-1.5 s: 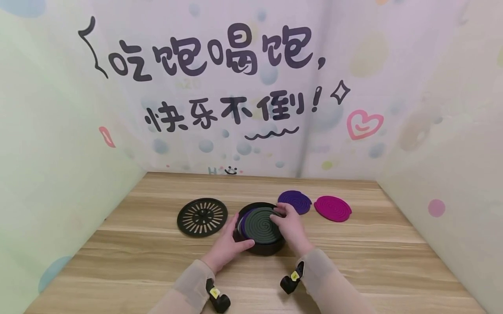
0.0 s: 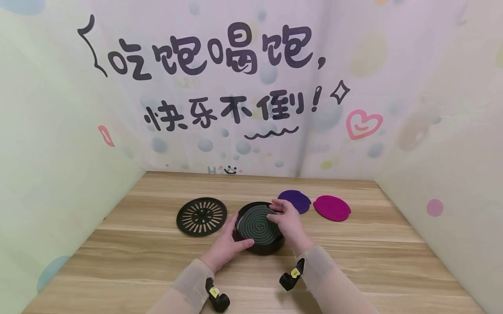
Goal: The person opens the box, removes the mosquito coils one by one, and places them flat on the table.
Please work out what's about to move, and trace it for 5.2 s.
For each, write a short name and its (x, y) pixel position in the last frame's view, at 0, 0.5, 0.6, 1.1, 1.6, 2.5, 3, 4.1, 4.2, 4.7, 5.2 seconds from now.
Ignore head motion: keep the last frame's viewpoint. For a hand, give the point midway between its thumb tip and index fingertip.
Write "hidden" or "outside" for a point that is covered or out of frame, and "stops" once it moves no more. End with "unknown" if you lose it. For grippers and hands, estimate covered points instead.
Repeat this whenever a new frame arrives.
dark green mosquito coil: (259, 225) (258, 225) (258, 225) (257, 226) (257, 225) (258, 223) (262, 217) (318, 203) (323, 203) (350, 207) (366, 210)
right hand: (269, 207) (266, 209) (266, 210) (263, 212) (263, 212) (263, 211) (269, 207) (326, 198) (331, 199) (359, 206) (373, 210)

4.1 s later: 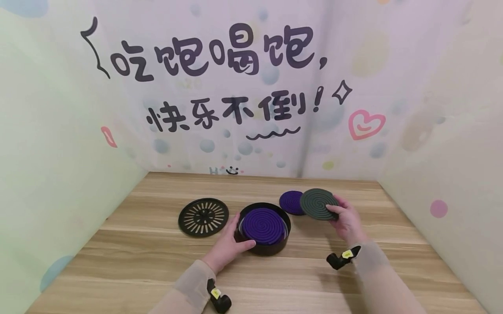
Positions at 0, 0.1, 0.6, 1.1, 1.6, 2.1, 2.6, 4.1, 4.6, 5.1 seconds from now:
dark green mosquito coil: (320, 204) (326, 204) (353, 208) (369, 211) (375, 215) stops
right hand: (328, 199) (334, 199) (362, 207) (376, 211) (383, 215) (375, 220) (378, 221) (384, 225) (385, 227) (367, 210)

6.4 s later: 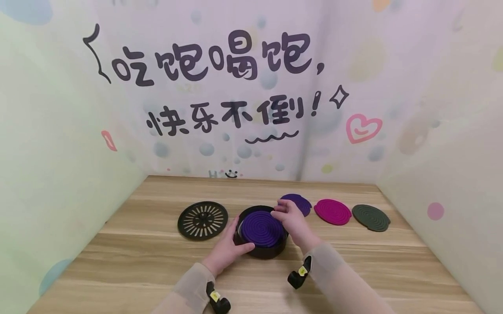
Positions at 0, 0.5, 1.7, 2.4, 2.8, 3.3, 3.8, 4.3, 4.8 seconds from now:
right hand: (274, 207) (270, 209) (269, 210) (269, 211) (267, 212) (266, 213) (264, 215) stops

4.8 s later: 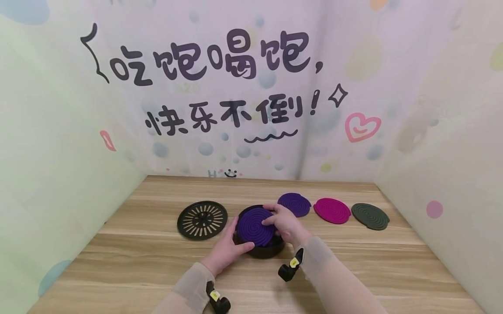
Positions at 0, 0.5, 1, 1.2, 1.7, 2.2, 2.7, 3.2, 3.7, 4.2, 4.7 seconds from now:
purple mosquito coil: (256, 226) (257, 224) (259, 221) (262, 217) (274, 212) (294, 212) (311, 216) (311, 226) (310, 231) stops
right hand: (261, 214) (263, 214) (267, 209) (270, 207) (282, 203) (302, 204) (317, 208) (318, 218) (317, 224) stops

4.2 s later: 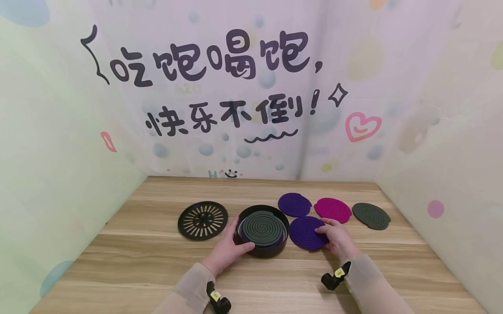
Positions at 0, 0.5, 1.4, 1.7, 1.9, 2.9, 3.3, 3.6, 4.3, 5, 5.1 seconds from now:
right hand: (317, 225) (318, 223) (320, 222) (318, 223) (318, 222) (320, 215) (298, 206) (277, 206) (271, 208) stops

